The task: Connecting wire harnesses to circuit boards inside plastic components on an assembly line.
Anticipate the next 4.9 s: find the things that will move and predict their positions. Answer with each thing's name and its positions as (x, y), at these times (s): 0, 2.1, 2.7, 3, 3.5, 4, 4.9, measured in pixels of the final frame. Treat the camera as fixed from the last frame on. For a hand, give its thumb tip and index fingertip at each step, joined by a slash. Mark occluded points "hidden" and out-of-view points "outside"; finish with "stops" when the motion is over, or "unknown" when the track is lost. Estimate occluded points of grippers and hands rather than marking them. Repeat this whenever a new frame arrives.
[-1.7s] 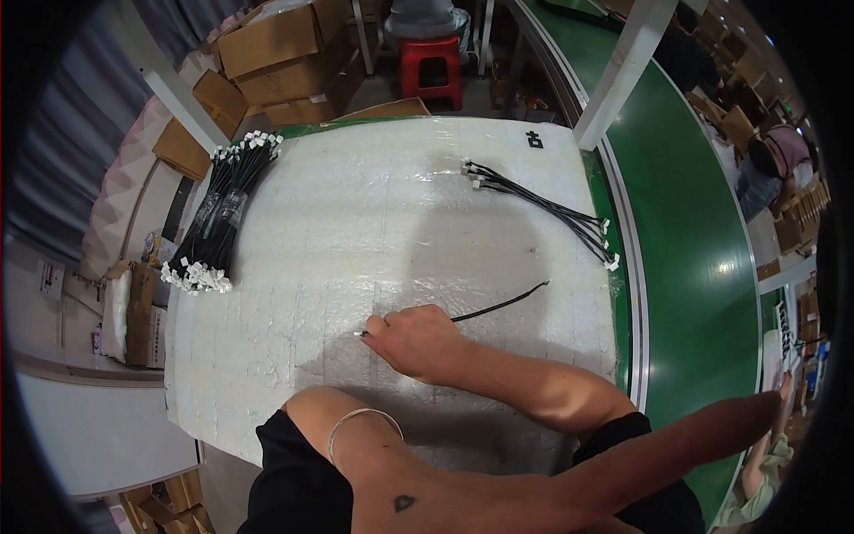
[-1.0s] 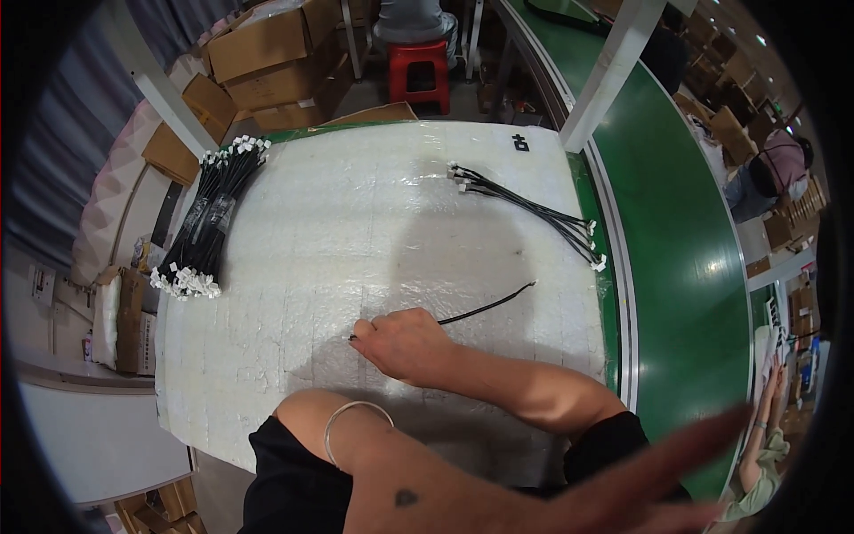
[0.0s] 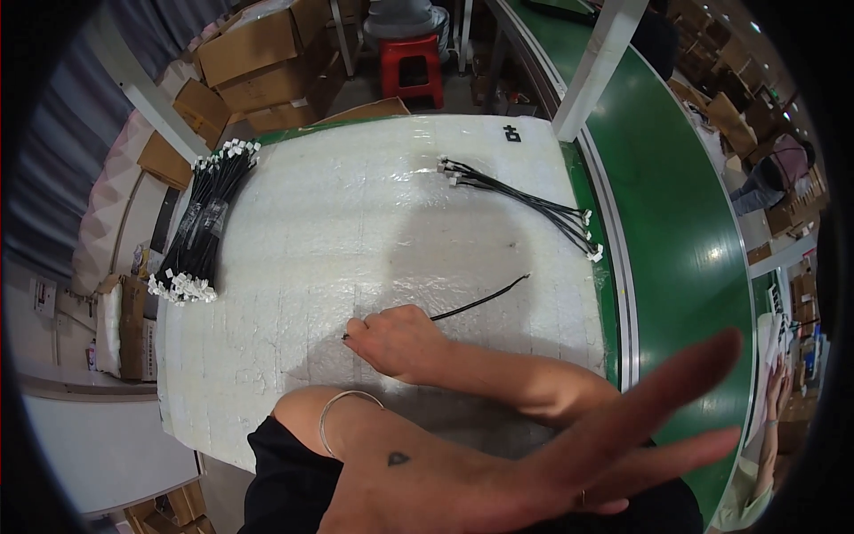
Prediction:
left hand: (682, 515)/(673, 435) (639, 318)/(645, 244) (582, 532)/(574, 498) (604, 533)/(625, 391) (662, 525)/(650, 431) (777, 446)/(644, 322) (598, 457)/(641, 436)
right hand: (374, 335)/(382, 328) (361, 338)/(378, 330) (378, 324)/(391, 322) (357, 338)/(376, 332) stops

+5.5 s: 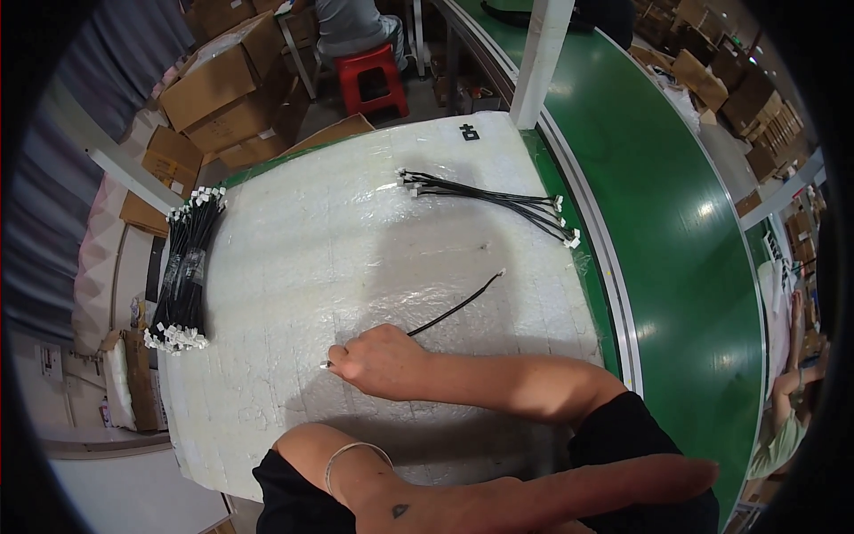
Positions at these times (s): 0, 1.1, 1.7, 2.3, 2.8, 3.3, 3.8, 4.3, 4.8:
left hand: (669, 513)/(647, 462) (810, 302)/(689, 380) (685, 519)/(642, 430) (611, 496)/(621, 466) (652, 468)/(624, 467) (597, 421)/(580, 457) outside outside outside
right hand: (336, 370)/(351, 359) (352, 362)/(369, 354) (337, 369)/(354, 360) (338, 370)/(356, 359) (347, 367)/(355, 359) (348, 362)/(364, 353) (338, 370)/(356, 360) stops

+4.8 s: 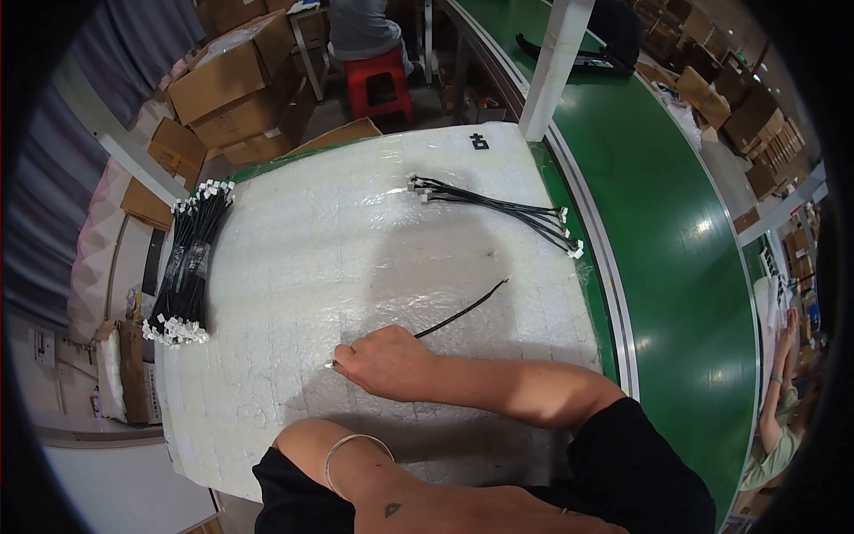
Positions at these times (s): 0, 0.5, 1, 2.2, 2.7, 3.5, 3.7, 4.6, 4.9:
black cable with white connectors: (422, 334) (424, 332) (417, 330) (429, 330) (430, 333) (448, 295) (582, 211) (644, 146) (684, 285)
black plastic housing with circuit board: (576, 61) (576, 61) (576, 61) (576, 61) (576, 61) (576, 61) (576, 61) (624, 100) (734, 233)
right hand: (341, 370)/(358, 360) (342, 368)/(360, 359) (339, 365)/(354, 355) (351, 365)/(363, 357) (351, 368)/(366, 358) (354, 346)/(353, 336) (498, 250)/(501, 250) (599, 133)/(609, 127) (621, 294)/(624, 283)

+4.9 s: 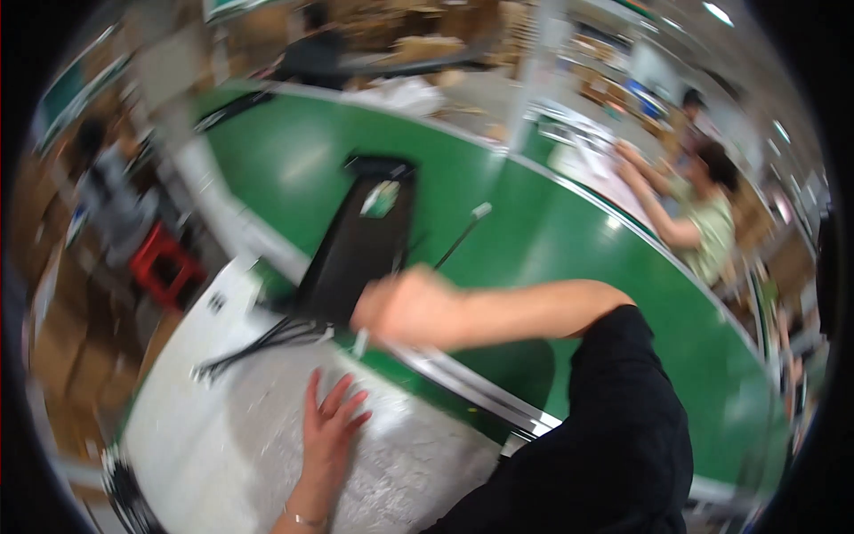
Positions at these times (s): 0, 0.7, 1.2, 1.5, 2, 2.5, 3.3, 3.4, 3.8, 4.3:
black cable with white connectors: (434, 268) (398, 437) (391, 481) (387, 502) (382, 475) (371, 479) (389, 442) (406, 437) (533, 264) (502, 233)
black plastic housing with circuit board: (363, 240) (329, 525) outside outside outside outside outside (331, 530) (363, 266) (355, 288)
left hand: (343, 407)/(319, 372) outside (317, 509)/(312, 496) (345, 481)/(353, 483) (340, 528)/(305, 492) (338, 526)/(305, 494) (334, 531)/(309, 502) (317, 528)/(292, 498) (309, 476)/(278, 443) (297, 411)/(262, 388)
right hand: (379, 334)/(374, 323) (317, 453)/(299, 439) (334, 482)/(328, 473) (364, 460)/(363, 461) (384, 466)/(381, 463) (390, 471)/(388, 471) (405, 512)/(399, 509) (414, 502)/(412, 496) (449, 269)/(461, 261) (227, 327)/(226, 316)

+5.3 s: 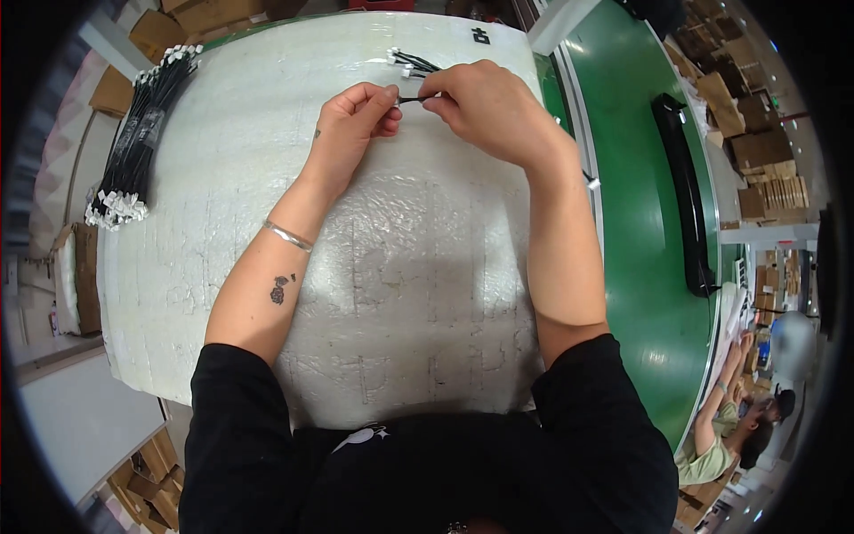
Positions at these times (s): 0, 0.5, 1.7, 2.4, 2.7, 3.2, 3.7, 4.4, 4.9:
black cable with white connectors: (500, 113) (575, 119) (501, 130) stops
left hand: (388, 88)/(396, 103) (399, 136)/(410, 128) (368, 162)/(409, 158) (373, 155)/(390, 150) (363, 154)/(377, 155) (369, 166)/(382, 173) (340, 125)/(351, 120) (337, 199)/(357, 198) (327, 197)/(337, 203)
right hand: (435, 100)/(433, 94) (501, 94)/(496, 89) (447, 112)/(453, 124) (447, 109)/(453, 121) (446, 112)/(452, 123) (454, 111)/(456, 113) (447, 109)/(455, 121) stops

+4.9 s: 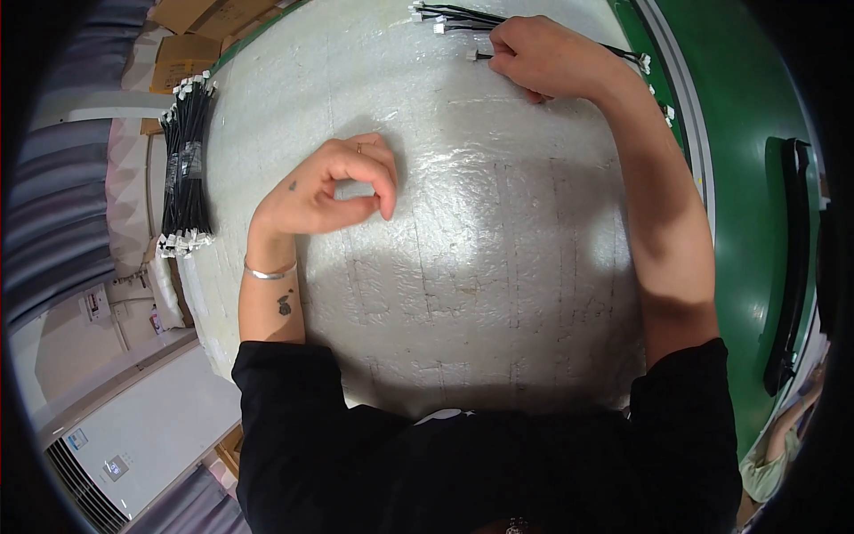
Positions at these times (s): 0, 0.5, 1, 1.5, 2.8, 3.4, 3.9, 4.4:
black cable with white connectors: (578, 69) (559, 56) (502, 101) (465, 77) (454, 78) stops
left hand: (379, 196)/(390, 204) (414, 209)/(384, 176) (367, 112)/(367, 95) (354, 100)/(358, 99) (353, 105)/(355, 90) stops
right hand: (503, 59)/(522, 69) (486, 75)/(491, 80) (416, 117)/(409, 108) (392, 113)/(394, 104) (384, 117)/(382, 111) stops

